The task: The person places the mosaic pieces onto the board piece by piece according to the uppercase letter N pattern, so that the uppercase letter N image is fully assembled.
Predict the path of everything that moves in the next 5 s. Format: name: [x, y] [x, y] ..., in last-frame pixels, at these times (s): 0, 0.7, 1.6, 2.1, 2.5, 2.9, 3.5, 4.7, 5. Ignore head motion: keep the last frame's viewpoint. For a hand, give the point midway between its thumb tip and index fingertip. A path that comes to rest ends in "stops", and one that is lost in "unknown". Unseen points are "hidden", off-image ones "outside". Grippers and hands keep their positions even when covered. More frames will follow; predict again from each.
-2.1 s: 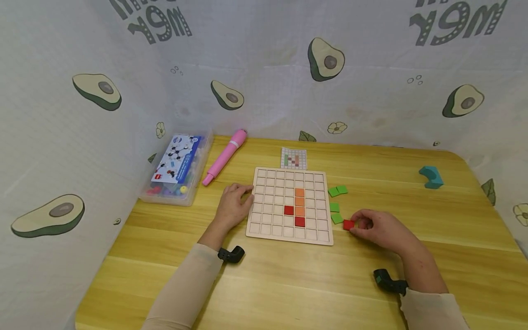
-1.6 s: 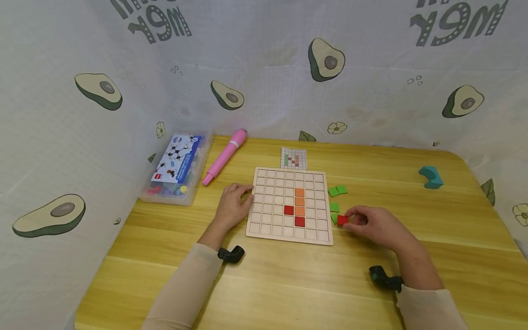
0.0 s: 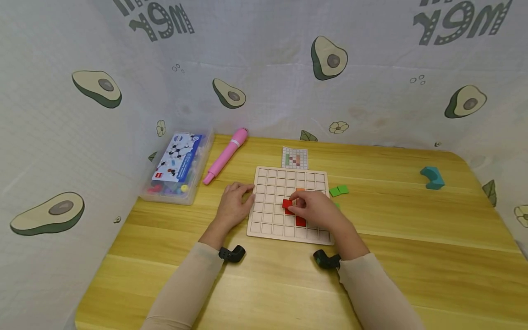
green square tile: [338, 217] [338, 217] [338, 217] [338, 217] [338, 217] [337, 216] [338, 213] [334, 207] [326, 202]
right hand: [299, 207] [292, 201] [310, 199] [336, 205] [349, 210] [349, 218] [351, 216] [348, 209] [340, 206]

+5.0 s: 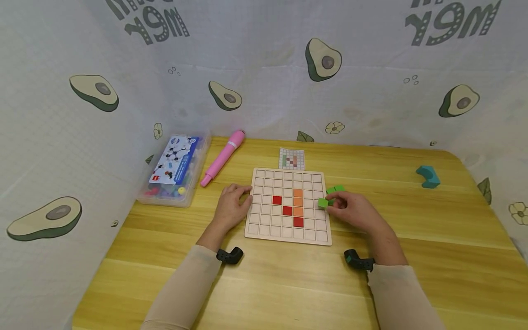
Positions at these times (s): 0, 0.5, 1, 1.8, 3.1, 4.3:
green square tile: [323, 202] [300, 198] [283, 195] [270, 191] stops
right hand: [337, 206] [313, 201] [294, 198] [282, 191] [289, 189] [342, 201]

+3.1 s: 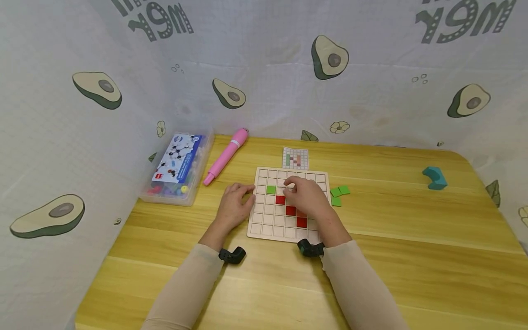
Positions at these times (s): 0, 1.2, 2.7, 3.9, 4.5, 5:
green square tile: [336, 202] [336, 202] [338, 201] [308, 200] [290, 203] [275, 200]
right hand: [293, 189] [347, 202] [352, 206] [321, 204] [302, 208] [287, 203]

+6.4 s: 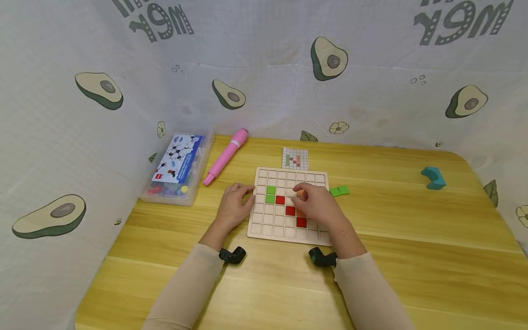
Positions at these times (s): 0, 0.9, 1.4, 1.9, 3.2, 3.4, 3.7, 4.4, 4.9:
green square tile: [335, 192] [336, 193] [339, 197] [338, 201] [338, 200] [333, 199] [323, 200] [301, 205] [287, 209]
right hand: [303, 197] [342, 194] [346, 198] [349, 204] [353, 204] [348, 204] [339, 205] [315, 211] [302, 213]

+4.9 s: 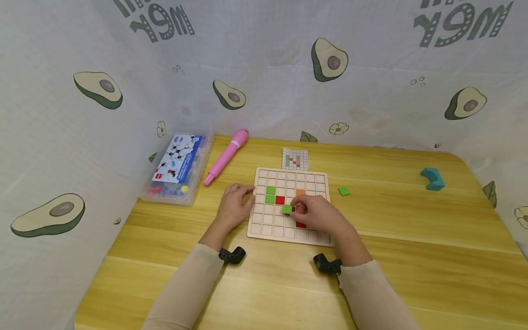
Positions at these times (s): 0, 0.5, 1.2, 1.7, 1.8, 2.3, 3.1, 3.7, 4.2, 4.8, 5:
green square tile: [287, 209] [275, 209] [269, 209] stops
green square tile: [344, 191] [344, 191] [344, 191] [344, 191] [344, 191] [344, 191] [344, 190] [345, 191] [345, 191] [335, 187] [328, 187]
right hand: [302, 213] [290, 213] [283, 211] [284, 209] [287, 208] [318, 196] [354, 190] [359, 192] [360, 193] [349, 190] [342, 191]

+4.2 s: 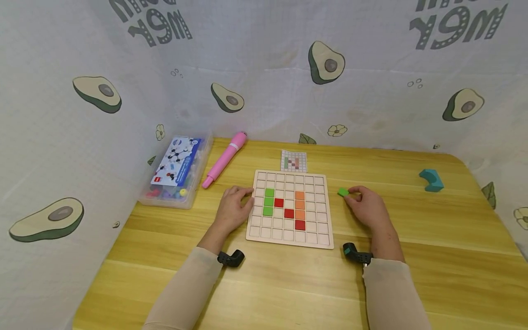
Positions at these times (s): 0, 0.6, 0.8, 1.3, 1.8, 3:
green square tile: [343, 192] [333, 189] [326, 189] [308, 195] [290, 204] hidden
right hand: [358, 194] [347, 192] [340, 193] [321, 199] [305, 208] unknown

